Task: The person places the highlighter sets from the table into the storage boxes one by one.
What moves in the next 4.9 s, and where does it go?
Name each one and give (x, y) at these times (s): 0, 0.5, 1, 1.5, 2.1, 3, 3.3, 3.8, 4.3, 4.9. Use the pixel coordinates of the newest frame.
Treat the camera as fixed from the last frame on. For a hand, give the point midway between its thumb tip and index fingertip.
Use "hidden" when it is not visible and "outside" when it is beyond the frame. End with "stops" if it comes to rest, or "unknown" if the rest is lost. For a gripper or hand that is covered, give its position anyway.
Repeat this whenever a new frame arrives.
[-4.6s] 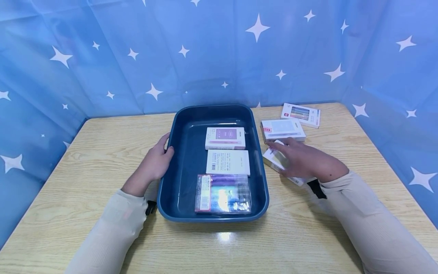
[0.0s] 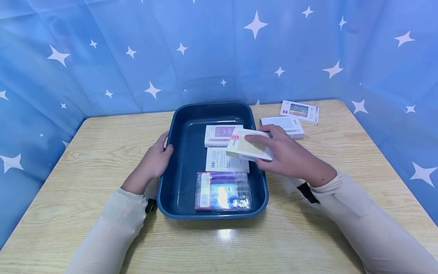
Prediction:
white and yellow highlighter box: (250, 145) (244, 147) (239, 148) (237, 149) (230, 152) (229, 156) stops
right hand: (256, 149) (251, 151) (246, 152) (243, 153) (236, 157) (235, 161) stops

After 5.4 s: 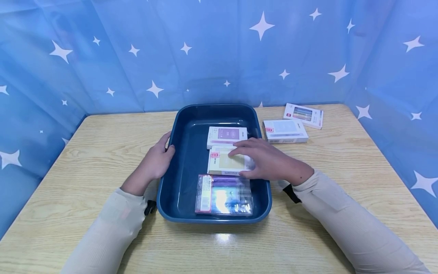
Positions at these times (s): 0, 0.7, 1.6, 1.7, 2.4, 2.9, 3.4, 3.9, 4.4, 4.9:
right hand: (240, 166) (239, 159) (254, 140) (256, 139) (265, 131) (269, 131) (273, 132) (278, 133) (278, 137) (276, 138)

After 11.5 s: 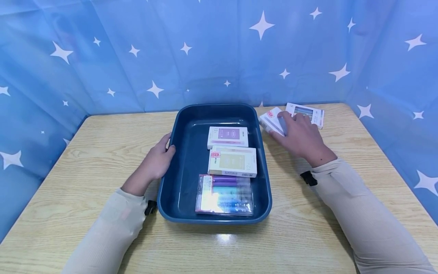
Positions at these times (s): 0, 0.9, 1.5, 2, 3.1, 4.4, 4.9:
white and gray-blue highlighter box: (277, 127) (270, 126) (269, 127) (268, 129) (266, 132) (263, 135) (261, 136)
right hand: (281, 123) (273, 121) (271, 124) (271, 126) (268, 130) (265, 135) (264, 137)

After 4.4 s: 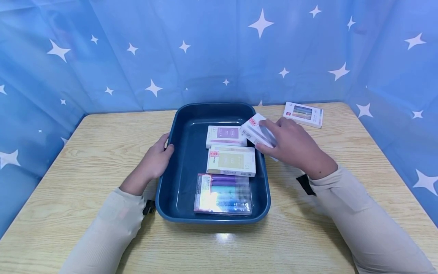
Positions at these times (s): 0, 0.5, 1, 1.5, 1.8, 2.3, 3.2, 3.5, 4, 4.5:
white and gray-blue highlighter box: (262, 135) (260, 136) (259, 137) (258, 138) (257, 138) (257, 137) (257, 138) (256, 138) (256, 139) (253, 142)
right hand: (264, 135) (263, 136) (261, 138) (261, 139) (259, 140) (259, 140) (259, 140) (259, 140) (258, 141) (255, 143)

